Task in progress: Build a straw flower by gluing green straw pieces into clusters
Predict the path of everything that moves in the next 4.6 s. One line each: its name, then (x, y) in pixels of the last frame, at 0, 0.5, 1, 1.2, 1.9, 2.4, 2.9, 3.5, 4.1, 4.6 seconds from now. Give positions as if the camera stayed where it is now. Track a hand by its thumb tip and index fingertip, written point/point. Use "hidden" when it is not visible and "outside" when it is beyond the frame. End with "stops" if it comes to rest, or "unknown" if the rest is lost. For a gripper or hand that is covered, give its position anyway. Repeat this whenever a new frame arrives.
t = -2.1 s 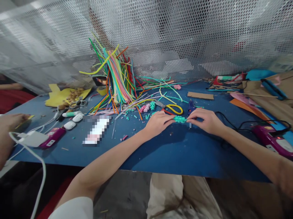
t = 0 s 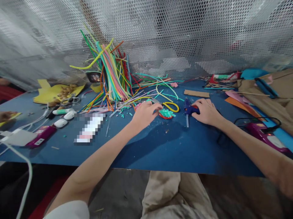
green straw cluster: (167, 113) (172, 126) (177, 131) (179, 127) (174, 114) (172, 117) (173, 118) (173, 115) (181, 125) (180, 120)
blue hot glue gun: (190, 109) (204, 100) (195, 112) (195, 112) (202, 104) (198, 108) (191, 115) (195, 112) (194, 111) (198, 109)
short green straw piece: hidden hidden (176, 121) (178, 120) (185, 115) (187, 115) (187, 117) (187, 118) (188, 119) (188, 120)
left hand: (158, 112)/(161, 109) (166, 118)/(170, 115) (170, 120)/(172, 120) (175, 127)/(176, 117) (169, 117)/(168, 112) (167, 118)/(166, 116) (167, 119)/(166, 117) (166, 117)/(166, 113) (172, 123)/(175, 118) (174, 123)/(174, 116)
right hand: (194, 113)/(193, 106) (193, 107)/(198, 106) (179, 120)/(189, 122) (181, 119)/(190, 121) (189, 112)/(199, 115) (192, 115)/(193, 114) (194, 120)/(194, 118) (192, 118)/(193, 117) (183, 119)/(190, 120) (185, 116)/(193, 118)

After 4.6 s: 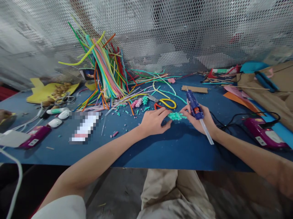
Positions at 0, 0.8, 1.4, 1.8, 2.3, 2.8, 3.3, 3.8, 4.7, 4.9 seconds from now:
green straw cluster: (176, 117) (169, 107) (170, 108) (170, 109) (170, 109) (170, 109) (163, 100) (167, 104) (169, 109) (170, 109)
blue hot glue gun: (195, 106) (207, 104) (202, 115) (201, 114) (201, 114) (201, 114) (203, 93) (192, 99) stops
short green straw piece: (184, 117) (183, 124) (183, 124) (183, 124) (183, 124) (183, 124) (183, 124) (183, 124) (185, 109) (183, 110)
left hand: (170, 121)/(171, 113) (159, 110)/(163, 103) (160, 111)/(164, 104) (160, 111)/(165, 104) (161, 112)/(165, 105) (161, 112)/(165, 105) (156, 105)/(157, 100) (160, 108)/(161, 103) (162, 112)/(164, 107) (162, 112)/(164, 107)
right hand: (182, 113)/(189, 115) (196, 117)/(199, 108) (195, 123)/(198, 116) (194, 121)/(199, 118) (193, 121)/(200, 117) (193, 121)/(200, 117) (198, 102)/(201, 95) (188, 118)/(186, 114) (189, 110)/(185, 110) (188, 111)/(185, 109)

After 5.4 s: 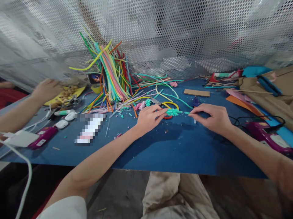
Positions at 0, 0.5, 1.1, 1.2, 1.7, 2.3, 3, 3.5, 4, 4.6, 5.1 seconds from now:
left hand: (166, 115)/(168, 110) (166, 115)/(169, 111) (169, 118)/(171, 113) (169, 119)/(171, 113) (169, 119)/(172, 114) (169, 119)/(172, 114) (169, 119)/(171, 113) (169, 119)/(171, 113) (169, 119)/(172, 113) (163, 118)/(167, 113) (161, 115)/(163, 114)
right hand: (191, 115)/(192, 115) (191, 116)/(191, 117) (188, 120)/(187, 121) (188, 120)/(187, 121) (188, 119)/(187, 121) (188, 119)/(187, 119) (188, 119)/(187, 120) (188, 119)/(188, 118) (189, 119)/(187, 118) (204, 108)/(204, 97) (202, 109)/(201, 102)

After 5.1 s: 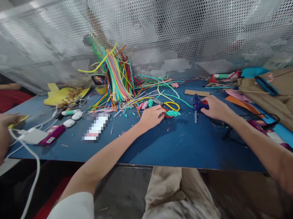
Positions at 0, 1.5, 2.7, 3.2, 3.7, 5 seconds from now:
green straw cluster: (173, 113) (174, 115) (175, 121) stops
blue hot glue gun: (199, 105) (203, 99) (201, 97) (202, 98) (201, 99) (197, 102)
right hand: (202, 108)/(201, 102) (198, 104)/(199, 99) (198, 105)/(201, 103) (199, 106)/(201, 103) (197, 106)/(200, 104) (194, 109)/(203, 110)

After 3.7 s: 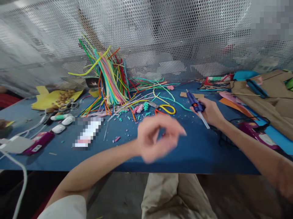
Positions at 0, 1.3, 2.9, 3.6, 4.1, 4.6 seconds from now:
blue hot glue gun: (195, 103) (192, 107) (193, 118) (197, 120) stops
right hand: (193, 109)/(195, 107) (189, 112)/(198, 114) (189, 124)/(190, 125) (194, 128)/(196, 128) unknown

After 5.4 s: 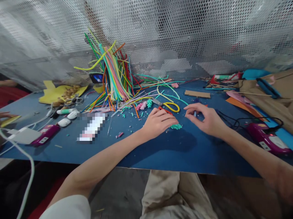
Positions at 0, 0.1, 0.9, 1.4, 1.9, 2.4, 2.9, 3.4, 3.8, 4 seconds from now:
green straw cluster: (176, 127) (176, 127) (176, 127) (174, 125) (178, 120) (180, 119) stops
left hand: (174, 124)/(179, 123) (175, 124)/(180, 124) (177, 126)/(179, 125) (167, 127)/(168, 124) (168, 122)/(167, 122) (169, 124)/(168, 123) stops
right hand: (189, 116)/(186, 109) (184, 121)/(181, 114) (182, 126)/(178, 118) (187, 118)/(185, 118) (193, 118)/(193, 117) (192, 122)/(193, 123) stops

